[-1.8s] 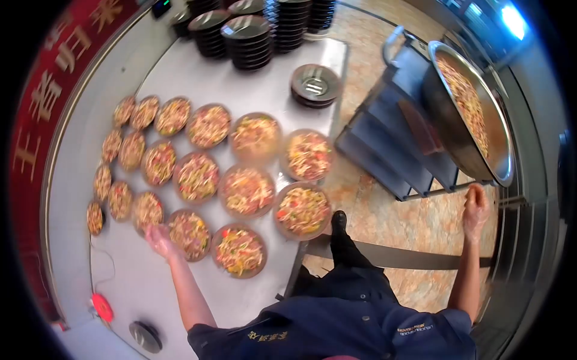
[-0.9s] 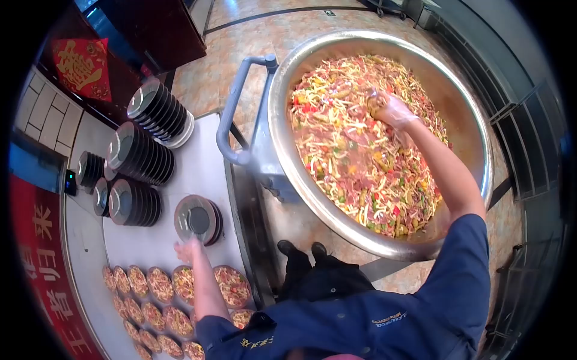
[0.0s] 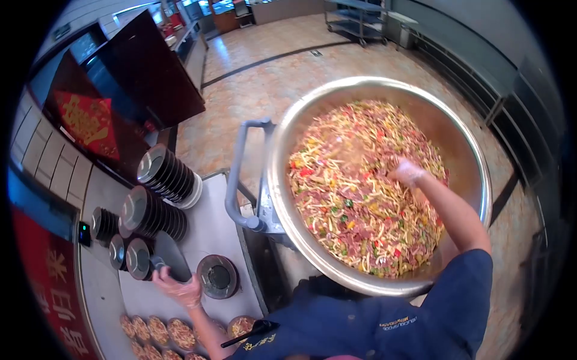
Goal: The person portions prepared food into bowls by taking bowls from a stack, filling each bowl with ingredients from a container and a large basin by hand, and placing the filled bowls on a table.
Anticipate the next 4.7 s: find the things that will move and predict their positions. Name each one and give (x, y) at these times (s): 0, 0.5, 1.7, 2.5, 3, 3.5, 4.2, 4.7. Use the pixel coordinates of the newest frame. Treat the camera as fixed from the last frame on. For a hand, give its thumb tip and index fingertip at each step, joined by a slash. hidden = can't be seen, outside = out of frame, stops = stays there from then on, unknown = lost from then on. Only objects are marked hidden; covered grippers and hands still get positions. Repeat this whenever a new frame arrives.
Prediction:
dark shallow bowl: (170, 257) (358, 172) (372, 158) (367, 165) (359, 165) (367, 174) (377, 197) (373, 277)
handful of meat and vegetable salad: (389, 167) (435, 130) (373, 162) (367, 171) hidden hidden hidden hidden
handful of meat and vegetable salad: hidden hidden hidden (434, 129) (360, 156) (367, 173) (373, 199) (372, 277)
left hand: (187, 272)/(166, 268) (321, 158)/(337, 155) (332, 155)/(348, 149) (333, 158)/(356, 155) (333, 159)/(353, 155) (339, 161)/(357, 157) (323, 186)/(348, 181) (317, 296)/(336, 263)
right hand: (383, 176)/(383, 166) (426, 142)/(421, 112) (381, 179)/(377, 169) (419, 136)/(418, 111) (352, 159)/(356, 143) (363, 161)/(363, 158) (455, 138)/(448, 134) (417, 217)/(411, 214)

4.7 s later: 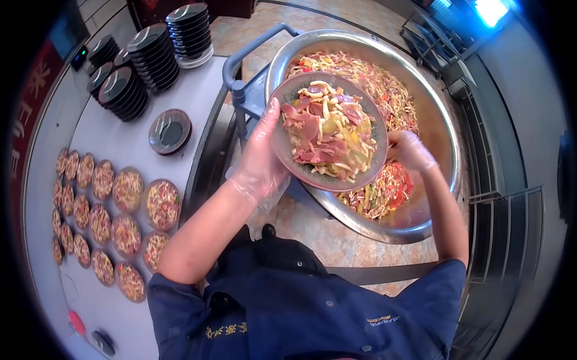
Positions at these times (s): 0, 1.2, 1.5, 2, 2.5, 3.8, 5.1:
dark shallow bowl: (328, 131) (123, 290) (121, 310) (118, 310) (83, 278) (69, 268) (69, 268)
dark shallow bowl: (103, 342) (103, 342) (103, 342) (103, 342) (103, 342) (111, 353) (340, 64)
left hand: (272, 98)/(302, 102) (105, 322)/(111, 307) (115, 334)/(118, 322) (123, 328)/(124, 322) (84, 294)/(85, 290) outside (323, 57)/(334, 61)
right hand: (383, 154)/(379, 148) (82, 300)/(77, 294) (103, 316)/(101, 311) (126, 289)/(124, 281) (114, 277)/(113, 271) (155, 259)/(154, 247) (357, 132)/(354, 125)

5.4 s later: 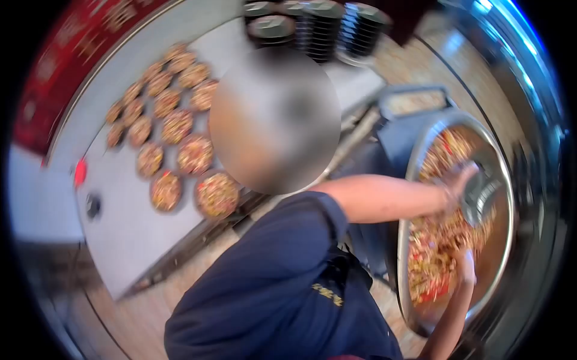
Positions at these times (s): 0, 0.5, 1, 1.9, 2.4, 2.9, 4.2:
dark shallow bowl: (480, 193) (474, 216) (479, 211) (481, 205) (475, 202) (476, 215) (479, 212)
handful of meat and vegetable salad: hidden (502, 233) (479, 211) (481, 204) (476, 203) hidden hidden
handful of meat and vegetable salad: hidden hidden hidden hidden (465, 290) (500, 203) (482, 210)
left hand: (477, 166)/(476, 167) (480, 185)/(476, 198) (480, 180)/(484, 198) (480, 174)/(485, 187) (474, 173)/(477, 185) (483, 183)/(482, 199) (481, 177)/(484, 189)
right hand: (447, 249)/(448, 242) (496, 231)/(505, 215) (502, 239)/(500, 235) (450, 270)/(448, 261) (472, 282)/(470, 271) (490, 205)/(495, 198) (442, 279)/(452, 272)

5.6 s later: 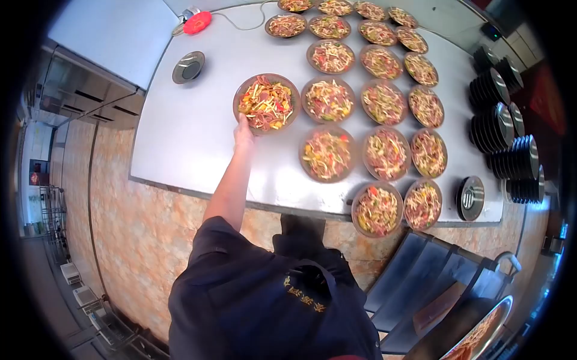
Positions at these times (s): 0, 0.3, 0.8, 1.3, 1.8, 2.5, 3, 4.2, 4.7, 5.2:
dark shallow bowl: (267, 103) (268, 78) (279, 53) stops
dark shallow bowl: (188, 67) (188, 67) (188, 67) (198, 101) (228, 153) (476, 288) (477, 278) (458, 207) stops
left hand: (240, 112)/(251, 112) (247, 84)/(254, 88) (213, 56)/(225, 63) (191, 118)/(195, 119) (222, 175)/(219, 152) (488, 290)/(489, 276) (474, 267)/(473, 262) (395, 284)/(395, 281) (399, 286)/(399, 282) (435, 260)/(430, 249)
right hand: (465, 347)/(470, 349) (479, 274)/(488, 275) (469, 205)/(479, 206) (466, 211)/(471, 211) (473, 345)/(475, 341) (447, 343)/(441, 342) outside outside stops

